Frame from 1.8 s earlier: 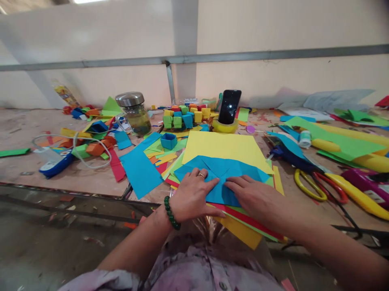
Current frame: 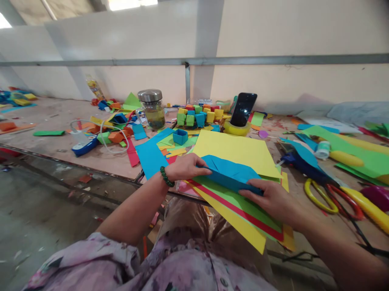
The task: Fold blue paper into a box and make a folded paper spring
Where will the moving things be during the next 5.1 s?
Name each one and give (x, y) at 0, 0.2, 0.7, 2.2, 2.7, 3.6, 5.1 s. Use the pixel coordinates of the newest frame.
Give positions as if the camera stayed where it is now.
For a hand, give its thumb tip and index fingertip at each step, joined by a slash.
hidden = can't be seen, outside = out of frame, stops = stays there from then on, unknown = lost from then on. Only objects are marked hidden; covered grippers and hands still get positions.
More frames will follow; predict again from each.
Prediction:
creased blue origami paper: (230, 174) (228, 174) (230, 173) (226, 192) (229, 194) (234, 190) (224, 196)
left hand: (212, 173)/(206, 175) (209, 165)/(202, 170) (204, 158)/(196, 148) (212, 179)/(216, 174) (226, 191)/(230, 167) (238, 186)/(229, 161) (230, 177)/(227, 170)
right hand: (240, 190)/(251, 199) (241, 183)/(244, 186) (243, 189)/(244, 188) (236, 167)/(228, 165) (238, 168)/(235, 165) (252, 163)/(241, 163) (236, 173)/(237, 165)

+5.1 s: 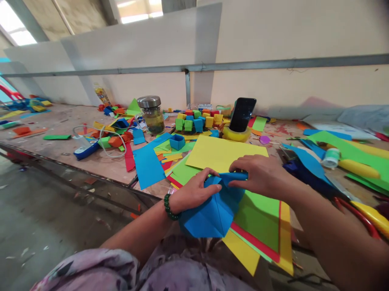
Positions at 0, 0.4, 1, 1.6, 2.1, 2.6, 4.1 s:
left hand: (222, 186)/(220, 178) (227, 186)/(221, 177) (220, 189)/(220, 172) (215, 182)/(217, 175) (208, 167)/(217, 166) (208, 167)/(211, 173) (205, 175)/(209, 175)
right hand: (230, 181)/(232, 173) (229, 176)/(232, 179) (227, 179)/(225, 176) (224, 177)/(229, 178) (218, 172)/(218, 172) (218, 171)/(216, 163) (214, 170)/(208, 162)

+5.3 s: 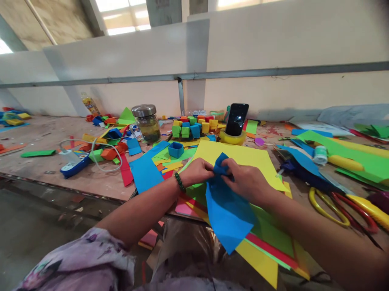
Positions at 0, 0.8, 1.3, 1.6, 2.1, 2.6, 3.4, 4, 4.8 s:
creased blue origami paper: (226, 205) (220, 207) (226, 211) (226, 208) (225, 193) (226, 187) (226, 186) (230, 186) (232, 179)
left hand: (213, 176)/(214, 180) (220, 179)/(214, 183) (220, 181)/(215, 183) (221, 178)/(213, 180) (217, 170)/(220, 163) (213, 166)/(213, 166) (212, 165)/(216, 164) (214, 166)/(218, 167) (216, 166)/(219, 166)
right hand: (225, 175)/(223, 167) (225, 173)/(221, 161) (217, 175)/(216, 169) (214, 166)/(212, 160) (231, 151)/(232, 147) (229, 168)/(230, 157) (228, 169)/(229, 163) (230, 169)/(233, 162) (238, 176)/(239, 165)

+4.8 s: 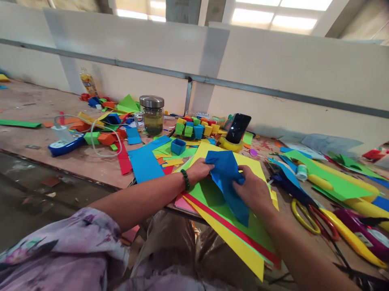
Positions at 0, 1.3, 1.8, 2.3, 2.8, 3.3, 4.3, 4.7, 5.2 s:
creased blue origami paper: (229, 182) (235, 185) (231, 185) (231, 193) (230, 196) (229, 195) (224, 200) (219, 201) (227, 199)
right hand: (235, 180)/(237, 170) (228, 171)/(231, 172) (230, 177)/(229, 174) (230, 179)/(229, 174) (230, 179)/(225, 178) (228, 181)/(223, 180) (223, 174)/(226, 178) (226, 175)/(226, 176) (230, 172)/(229, 167)

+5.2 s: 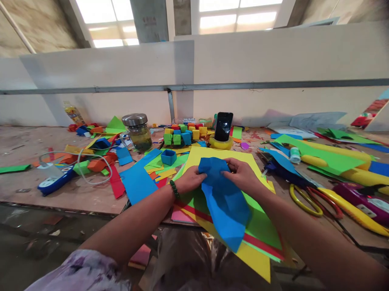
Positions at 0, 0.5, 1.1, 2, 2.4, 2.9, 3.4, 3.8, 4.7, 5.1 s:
creased blue origami paper: (224, 200) (224, 204) (225, 198) (223, 202) (220, 204) stops
left hand: (208, 176)/(212, 177) (211, 178)/(215, 179) (209, 174)/(203, 180) (209, 174)/(203, 180) (211, 176)/(210, 181) (204, 180)/(203, 182) (210, 181)/(208, 183) (208, 181)/(210, 183) (209, 181)/(207, 183) (208, 181)/(205, 181)
right hand: (221, 172)/(219, 168) (216, 171)/(217, 170) (216, 174)/(220, 174) (222, 180)/(216, 177) (218, 181)/(213, 183) (217, 180)/(212, 179) (217, 178)/(214, 178) (220, 180)/(221, 181) (216, 179)/(215, 178) (213, 179)/(213, 181)

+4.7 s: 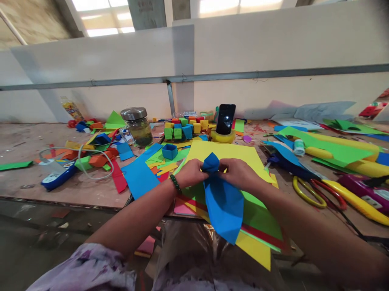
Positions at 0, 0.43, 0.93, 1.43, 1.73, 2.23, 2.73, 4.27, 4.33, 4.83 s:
creased blue origami paper: (222, 200) (220, 198) (219, 198) (224, 195) (228, 189) (212, 183) (211, 174) (212, 200) (214, 201) (219, 205)
left hand: (211, 175)/(209, 177) (210, 175)/(207, 175) (209, 174)/(207, 176) (195, 140)/(204, 160) (197, 139)/(209, 158) (210, 163)/(214, 153) (201, 151)/(204, 147) (207, 175)/(205, 178) (207, 174)/(206, 178) (209, 177)/(207, 179)
right hand: (218, 173)/(217, 171) (215, 172)/(215, 174) (214, 173)/(214, 174) (215, 171)/(212, 169) (219, 164)/(216, 161) (224, 159)/(218, 160) (246, 142)/(234, 141) (213, 169)/(222, 175) (214, 166)/(223, 174) (207, 167)/(213, 167)

